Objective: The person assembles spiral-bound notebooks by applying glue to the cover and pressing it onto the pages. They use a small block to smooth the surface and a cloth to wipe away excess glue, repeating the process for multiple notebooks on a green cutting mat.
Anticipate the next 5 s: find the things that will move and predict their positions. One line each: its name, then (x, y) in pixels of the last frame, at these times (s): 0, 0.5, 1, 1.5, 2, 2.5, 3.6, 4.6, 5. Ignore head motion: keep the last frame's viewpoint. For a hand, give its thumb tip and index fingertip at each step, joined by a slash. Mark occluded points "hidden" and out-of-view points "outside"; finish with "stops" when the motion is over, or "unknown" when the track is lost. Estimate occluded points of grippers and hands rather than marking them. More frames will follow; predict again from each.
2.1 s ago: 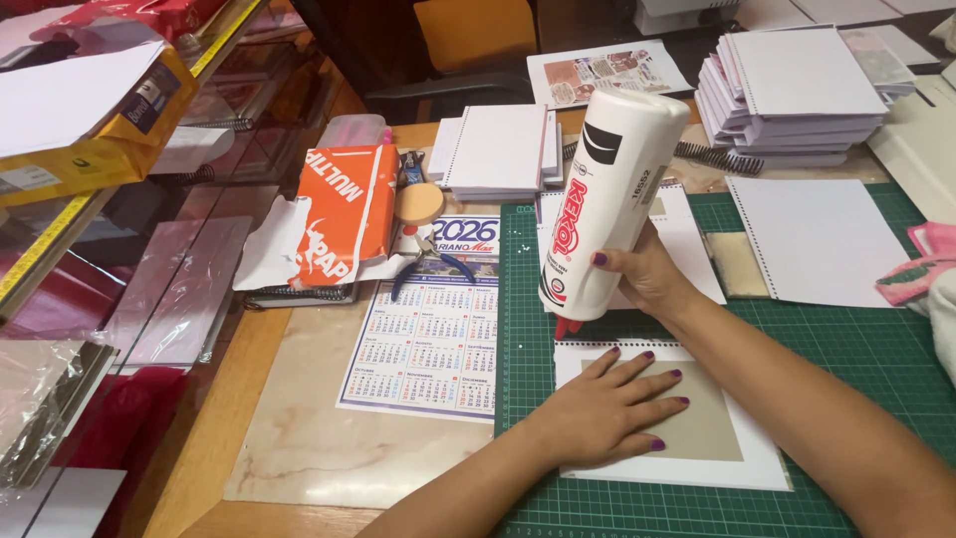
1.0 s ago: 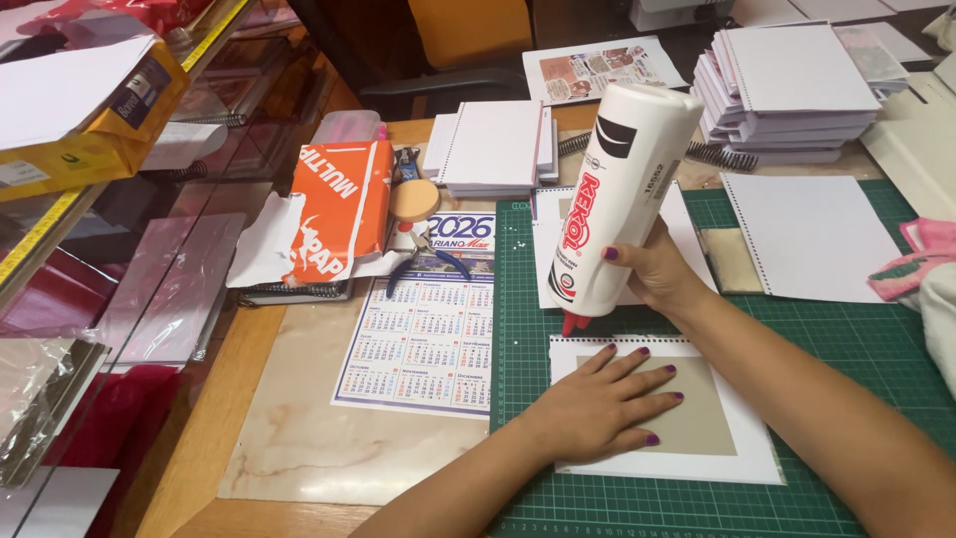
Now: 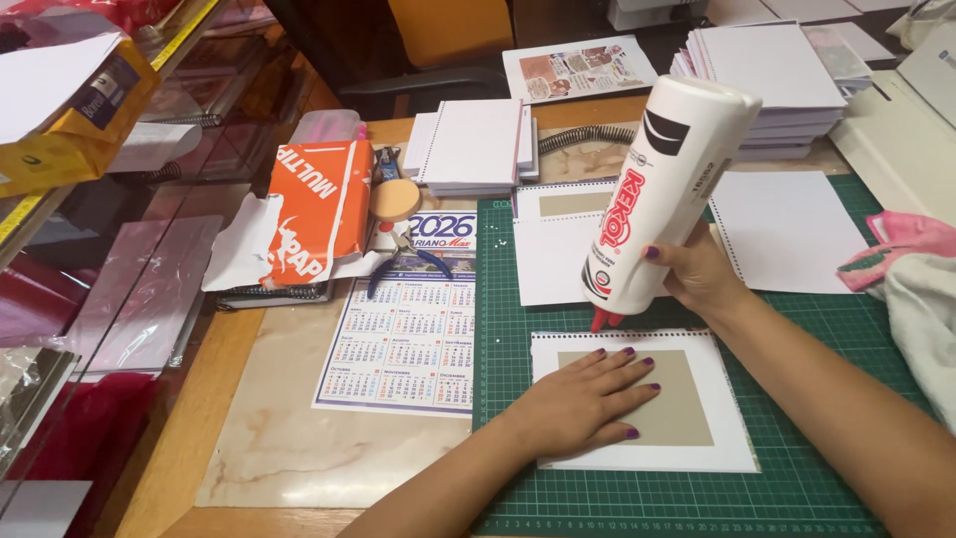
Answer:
white glue bottle with red nozzle: (666, 196) (708, 197) (750, 197) (791, 195) (822, 196) (829, 188) (589, 205) (663, 204) (711, 201)
right hand: (643, 250)/(636, 193) (682, 251)/(678, 193) (721, 250)/(718, 186) (757, 251)/(758, 191) (787, 252)/(790, 191) (794, 246)/(792, 182) (570, 247)/(567, 196) (645, 247)/(641, 195) (692, 245)/(689, 189)

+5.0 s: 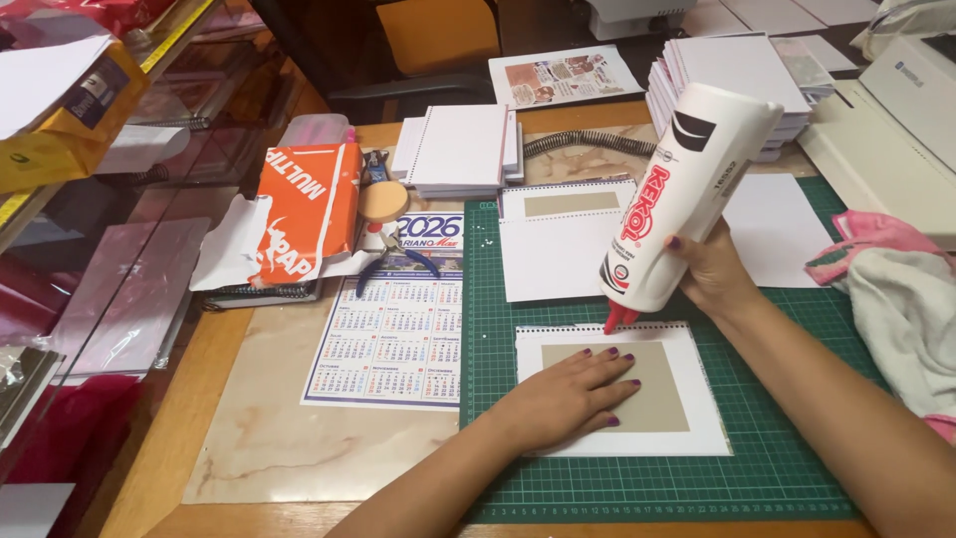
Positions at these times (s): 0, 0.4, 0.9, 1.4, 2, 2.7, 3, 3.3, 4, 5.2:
white glue bottle with red nozzle: (686, 197) (728, 198) (781, 199) (801, 201) (813, 234) (819, 271) (817, 285) (817, 289) (797, 271) (629, 228)
left hand: (615, 420)/(635, 383) (617, 420)/(636, 382) (616, 419)/(637, 383) (615, 420)/(637, 383) (615, 420)/(636, 383) (614, 421)/(635, 382) (613, 422)/(634, 382) (613, 421)/(633, 382) (612, 415)/(640, 379) (523, 411)/(496, 337)
right hand: (668, 238)/(666, 187) (708, 236)/(710, 189) (758, 237)/(761, 192) (780, 237)/(784, 194) (794, 271)/(792, 222) (807, 314)/(791, 259) (809, 328)/(789, 273) (806, 334)/(788, 272) (800, 317)/(774, 251) (577, 255)/(625, 212)

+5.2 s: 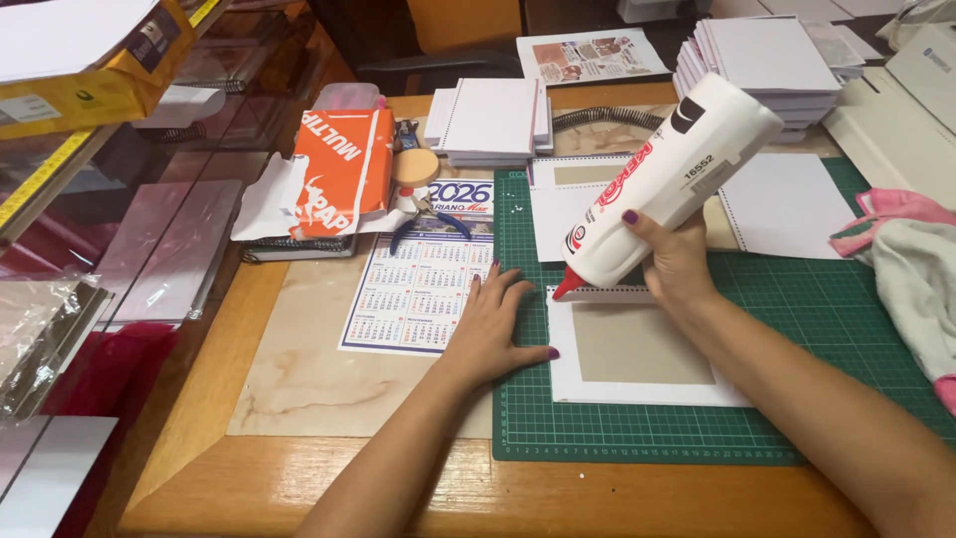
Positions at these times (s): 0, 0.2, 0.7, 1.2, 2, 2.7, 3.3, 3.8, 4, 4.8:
white glue bottle with red nozzle: (669, 184) (670, 191) (668, 208) (667, 220) (672, 248) (709, 251) (756, 253) (817, 249) (828, 248) (821, 237)
left hand: (558, 358)/(532, 290) (557, 357)/(531, 290) (558, 357)/(531, 291) (538, 341)/(528, 291) (555, 364)/(534, 294) (555, 369)/(535, 294) stops
right hand: (618, 209)/(665, 170) (620, 215)/(665, 179) (625, 230)/(659, 198) (631, 239)/(657, 208) (639, 272)/(662, 235) (678, 274)/(696, 239) (722, 276)/(737, 242) (789, 285)/(800, 234) (801, 282)/(806, 230) (793, 279)/(803, 216)

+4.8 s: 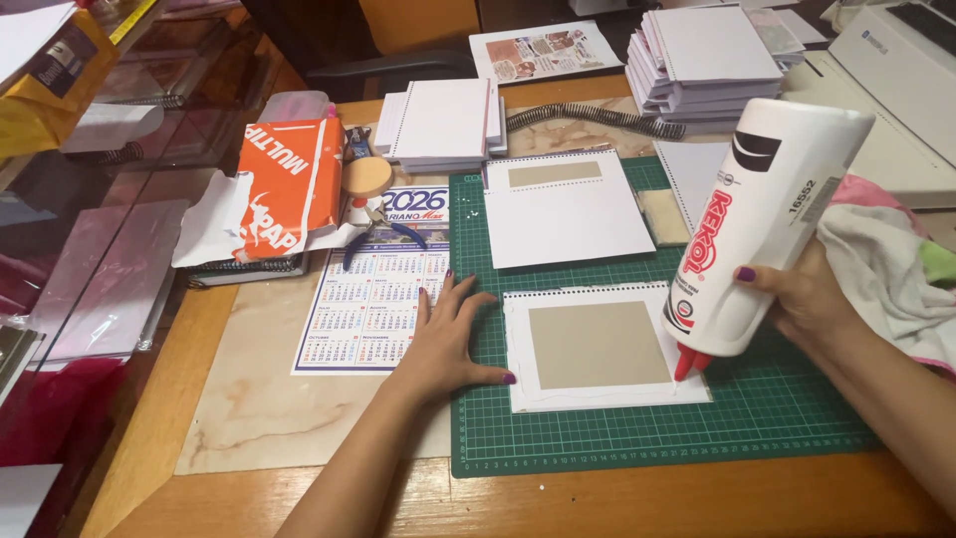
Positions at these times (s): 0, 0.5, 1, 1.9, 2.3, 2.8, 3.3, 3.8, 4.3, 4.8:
white glue bottle with red nozzle: (763, 227) (684, 180) (453, 183) (428, 183) (422, 188) stops
punched notebook cover with gray center: (602, 345) (602, 345) (602, 345) (602, 345) (602, 345) (602, 345) (602, 345) (606, 337) (605, 339) (619, 267)
left hand: (512, 381)/(495, 302) (515, 326)/(501, 255) (486, 214)/(418, 134) (462, 183)/(392, 137) (449, 214)/(379, 163) (509, 317)/(495, 280) (508, 319)/(489, 279) (485, 311)/(478, 281) (482, 312)/(471, 284) (457, 298)/(487, 271)
right hand: (739, 271)/(747, 206) (697, 141)/(665, 154) (469, 152)/(426, 184) (507, 205)/(494, 177) (637, 257)/(613, 249) (697, 272)/(683, 248) (704, 282)/(701, 245) (699, 279)/(700, 255) (687, 294)/(680, 254) (731, 261)/(741, 220)

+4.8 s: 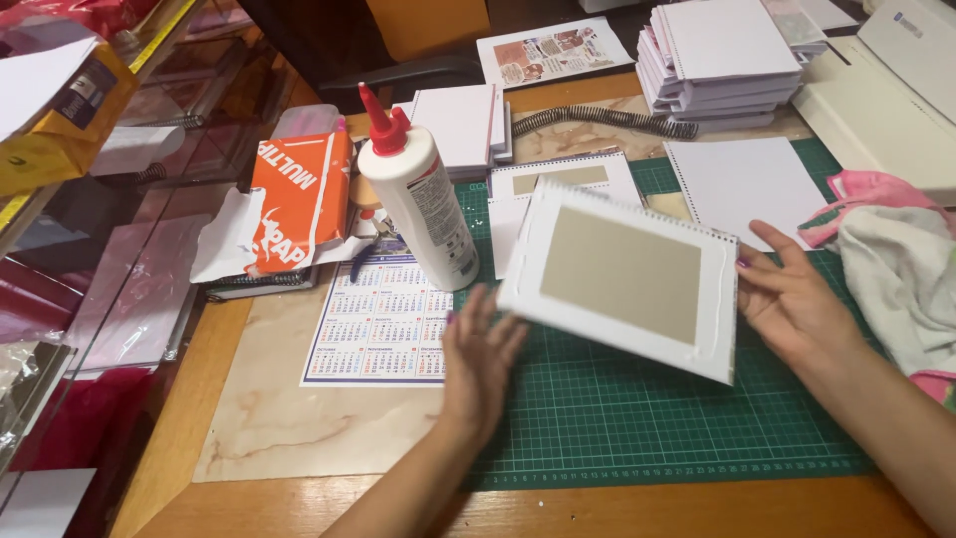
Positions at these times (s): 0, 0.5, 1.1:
punched notebook cover with gray center: (621, 278) (592, 233) (587, 265)
left hand: (450, 315)/(484, 284) (582, 260)/(537, 234) (554, 280)/(540, 211)
right hand: (740, 269)/(752, 226) (705, 281)/(741, 226) (727, 206)/(687, 166)

